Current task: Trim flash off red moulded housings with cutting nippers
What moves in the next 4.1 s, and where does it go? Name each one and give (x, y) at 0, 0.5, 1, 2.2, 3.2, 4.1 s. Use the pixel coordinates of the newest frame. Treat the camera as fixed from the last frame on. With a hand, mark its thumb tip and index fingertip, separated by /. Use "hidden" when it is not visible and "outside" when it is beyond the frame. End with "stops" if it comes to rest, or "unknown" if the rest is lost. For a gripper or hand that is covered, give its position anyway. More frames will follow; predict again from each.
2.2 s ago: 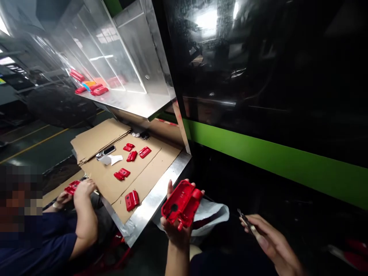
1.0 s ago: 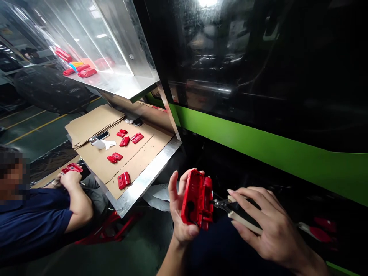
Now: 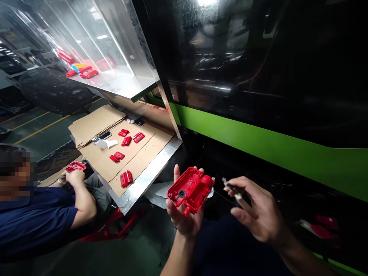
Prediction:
red moulded plastic housing: (190, 190) (183, 201) (185, 201) (182, 192) (183, 200) (185, 197)
cutting nippers with cream handles: (239, 197) (225, 206) (223, 205) (241, 180) (240, 199) (239, 195)
left hand: (163, 198)/(176, 168) (172, 231)/(155, 179) (183, 235)/(160, 178) (147, 202)/(170, 169) (148, 205)/(169, 171) (164, 196)/(179, 171)
right hand: (232, 208)/(228, 189) (226, 216)/(222, 189) (225, 208)/(219, 190) (249, 174)/(228, 172) (249, 197)/(229, 198) (250, 194)/(233, 197)

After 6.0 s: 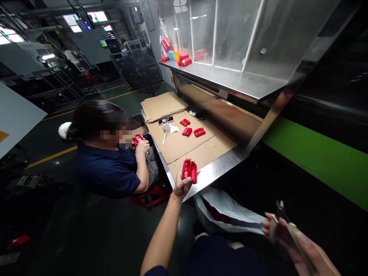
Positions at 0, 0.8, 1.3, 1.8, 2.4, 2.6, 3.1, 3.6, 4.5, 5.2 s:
red moulded plastic housing: (190, 171) (306, 250) (332, 257) (341, 258) (343, 257) (351, 267) outside outside (335, 264) outside
cutting nippers with cream handles: (284, 228) (320, 259) (331, 259) (337, 256) outside outside outside (367, 223) outside outside
left hand: (191, 178)/(189, 160) outside/(271, 211) outside/(298, 216) outside/(306, 216) outside/(298, 213) outside/(312, 220) outside/(337, 246) outside/(347, 257) (280, 229)/(315, 222) (299, 238)/(347, 250)
right hand: (291, 236)/(269, 218) (318, 270)/(311, 233) (333, 269)/(324, 235) (340, 263)/(329, 238) outside/(359, 229) (367, 258)/outside outside (365, 234)/(367, 224) outside outside/(354, 262)

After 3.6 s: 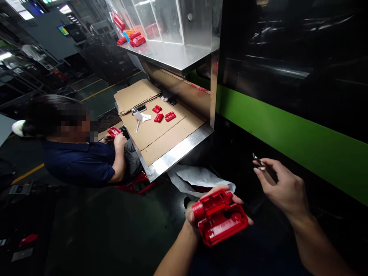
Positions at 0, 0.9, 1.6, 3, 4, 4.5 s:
red moulded plastic housing: (220, 219) (212, 193) (212, 200) (216, 197) (228, 193) (193, 190)
cutting nippers with cream handles: (260, 164) (240, 193) (224, 205) (223, 204) (262, 239) hidden
left hand: (193, 221)/(227, 188) (188, 180)/(220, 171) (196, 182)/(226, 183) (198, 180)/(227, 179) (213, 190)/(229, 168) (160, 188)/(190, 167)
right hand: (258, 172)/(260, 165) (241, 200)/(237, 174) (225, 207)/(220, 188) (226, 206)/(224, 195) (235, 207)/(240, 219) unknown

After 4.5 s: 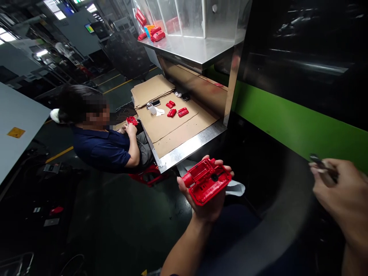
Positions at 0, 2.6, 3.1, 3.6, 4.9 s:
red moulded plastic housing: (207, 180) (230, 193) (227, 181) (225, 173) (185, 183)
cutting nippers with cream handles: hidden (231, 182) (250, 165) (347, 246) (186, 152)
left hand: (176, 174)/(205, 158) (242, 203)/(219, 183) unknown

